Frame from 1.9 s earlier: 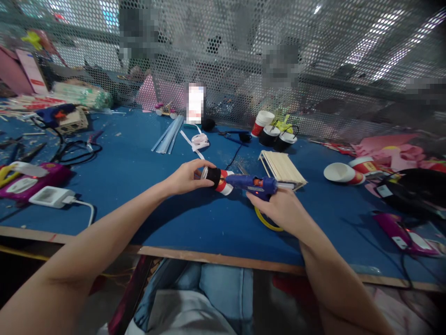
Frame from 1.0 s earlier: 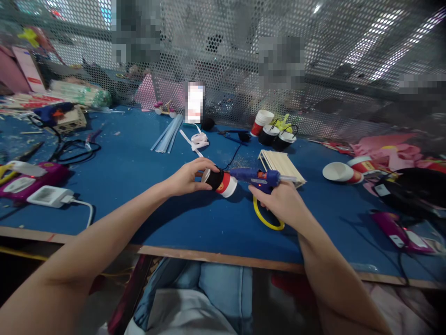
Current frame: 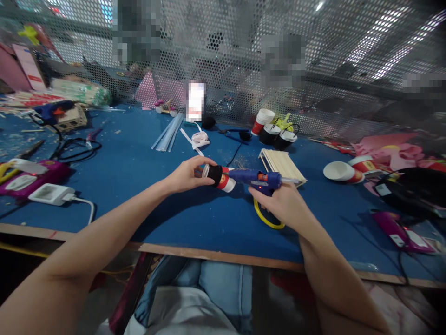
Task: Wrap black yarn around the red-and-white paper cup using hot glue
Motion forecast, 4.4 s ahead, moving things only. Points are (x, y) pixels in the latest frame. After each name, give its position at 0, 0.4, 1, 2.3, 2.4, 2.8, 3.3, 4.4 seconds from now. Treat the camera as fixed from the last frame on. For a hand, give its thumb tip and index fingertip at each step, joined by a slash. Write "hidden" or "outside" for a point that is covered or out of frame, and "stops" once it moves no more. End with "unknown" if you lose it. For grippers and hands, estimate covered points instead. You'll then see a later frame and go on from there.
red-and-white paper cup with black yarn wrap: (220, 178) (223, 179) (223, 180) (231, 193) (231, 194) (231, 191) (230, 193) (235, 195)
blue hot glue gun: (260, 179) (261, 174) (282, 148) (289, 164) stops
black yarn strand: (233, 158) (233, 158) (233, 158) (234, 162) (232, 164) (239, 172) stops
left hand: (214, 182)/(216, 166) (214, 185)/(220, 170) (214, 185)/(221, 170) (220, 199)/(230, 185) (221, 201)/(230, 187) (221, 197)/(230, 173) (222, 195)/(223, 178) (223, 203)/(229, 181)
right hand: (252, 188)/(260, 196) (252, 183)/(259, 193) (276, 156)/(282, 163) (225, 164)/(221, 180) (222, 172)/(223, 178) (240, 160)/(240, 168) (246, 157)/(247, 165) (238, 164)/(240, 173)

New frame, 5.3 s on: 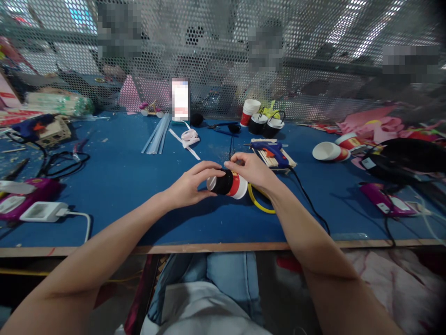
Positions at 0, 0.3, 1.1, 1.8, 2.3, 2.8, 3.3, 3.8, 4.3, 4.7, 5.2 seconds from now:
red-and-white paper cup with black yarn wrap: (228, 183) (228, 182) (221, 180) (229, 194) (223, 186) (220, 181) (218, 179) (213, 176) stops
blue hot glue gun: (272, 151) (272, 151) (272, 151) (272, 151) (272, 151) (271, 143) (250, 153) (248, 166) (246, 171) stops
left hand: (216, 193)/(225, 175) (214, 190)/(225, 176) (218, 187)/(215, 170) (220, 203)/(231, 182) (215, 196)/(222, 174) (211, 192)/(218, 171) (212, 189)/(216, 169) (210, 181)/(210, 166) (209, 180)/(209, 165) (209, 181)/(210, 166) (209, 184)/(211, 167)
right hand: (224, 163)/(232, 169) (224, 162)/(230, 169) (224, 160)/(228, 165) (219, 165)/(222, 167) (279, 135)/(276, 136) (274, 156)/(281, 148) (246, 169)/(247, 168) (244, 177)/(248, 180) (244, 183)/(250, 188) (245, 181)/(248, 188) (248, 182)/(249, 189)

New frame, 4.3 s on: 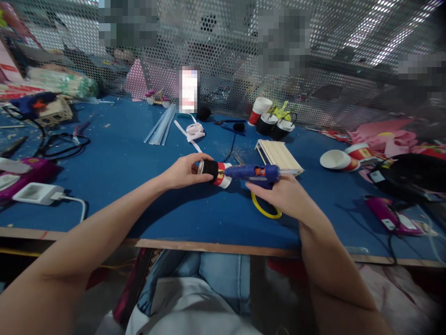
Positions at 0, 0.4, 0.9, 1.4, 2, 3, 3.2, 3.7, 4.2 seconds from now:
left hand: (212, 177)/(213, 162) (212, 178)/(214, 163) (211, 181)/(215, 164) (210, 184)/(217, 166) (209, 186)/(218, 168) (213, 180)/(214, 164) (212, 185)/(216, 166) (212, 186)/(218, 168) (214, 178)/(214, 166)
right hand: (249, 184)/(254, 191) (250, 183)/(252, 190) (253, 184)/(253, 190) (249, 179)/(257, 184) (250, 178)/(264, 185) (250, 181)/(258, 186) (251, 179)/(261, 186) (251, 178)/(266, 186) (251, 182)/(260, 188)

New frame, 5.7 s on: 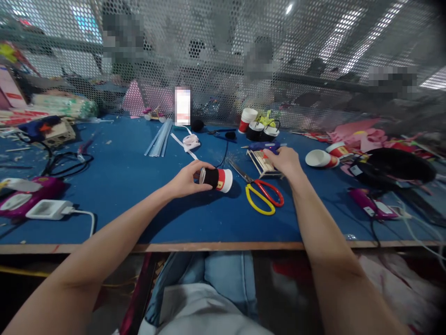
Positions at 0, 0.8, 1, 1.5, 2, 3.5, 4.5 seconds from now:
red-and-white paper cup with black yarn wrap: (217, 179) (222, 186) (222, 185) (226, 190) (229, 189) (223, 183) (227, 189)
blue hot glue gun: (267, 147) (270, 157) (270, 157) (270, 157) (270, 157) (270, 157) hidden
black yarn strand: (224, 156) (226, 158) (225, 158) (231, 170) (230, 169) (228, 159) (223, 156)
left hand: (211, 187)/(214, 170) (213, 193)/(223, 180) (215, 194)/(223, 177) (218, 198)/(223, 179) (220, 199)/(229, 180) (219, 187)/(219, 172) (222, 199)/(227, 178)
right hand: (265, 151)/(272, 159) (213, 165)/(227, 177) (221, 162)/(225, 167) (229, 158)/(235, 164) (225, 165)/(230, 171) (223, 166)/(229, 172) (246, 143)/(243, 155)

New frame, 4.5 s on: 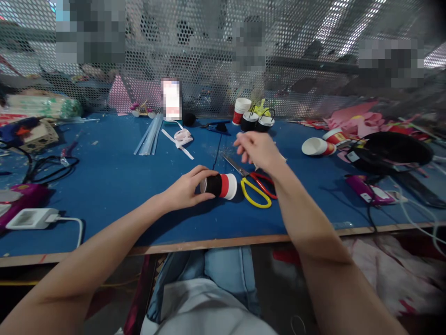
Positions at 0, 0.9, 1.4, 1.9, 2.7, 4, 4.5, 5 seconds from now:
red-and-white paper cup with black yarn wrap: (220, 185) (211, 177) (210, 175) (209, 175) (210, 174) (210, 174) (211, 176) (212, 177)
blue hot glue gun: hidden (246, 149) (244, 155) (242, 159) (245, 164) (246, 164) (248, 160) (247, 159)
left hand: (214, 195)/(219, 174) (205, 186)/(211, 167) (204, 184)/(207, 165) (204, 184)/(207, 165) (205, 183)/(206, 164) (205, 182)/(206, 164) (206, 186)/(210, 165) (205, 185)/(211, 167)
right hand: (237, 135)/(235, 147) (247, 163)/(250, 156) (239, 169)/(238, 170) (237, 172)/(247, 179) (240, 176)/(246, 177) (241, 177)/(250, 180) (242, 173)/(245, 172) (242, 172)/(245, 173)

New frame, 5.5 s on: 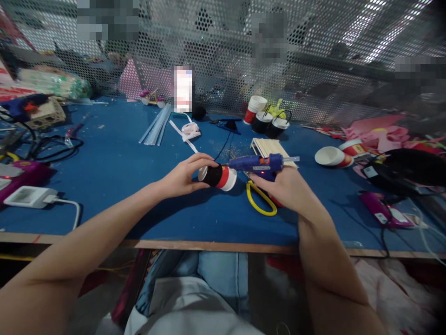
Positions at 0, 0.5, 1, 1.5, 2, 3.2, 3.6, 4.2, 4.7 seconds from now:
blue hot glue gun: (262, 163) (261, 167) (260, 169) (260, 169) (263, 164) (264, 162) (262, 163) (286, 140) (273, 147)
left hand: (209, 185)/(219, 166) (210, 183)/(214, 162) (211, 180)/(211, 161) (211, 180)/(210, 161) (210, 185)/(214, 163) (211, 186)/(219, 166) (210, 183)/(215, 162) (209, 183)/(215, 162) (210, 186)/(218, 165)
right hand: (251, 174)/(255, 173) (250, 179)/(263, 185) (250, 181)/(259, 185) (250, 181)/(257, 185) (251, 177)/(253, 175) (251, 173)/(253, 172) (251, 177)/(254, 178) (275, 148)/(280, 154) (277, 152)/(284, 154)

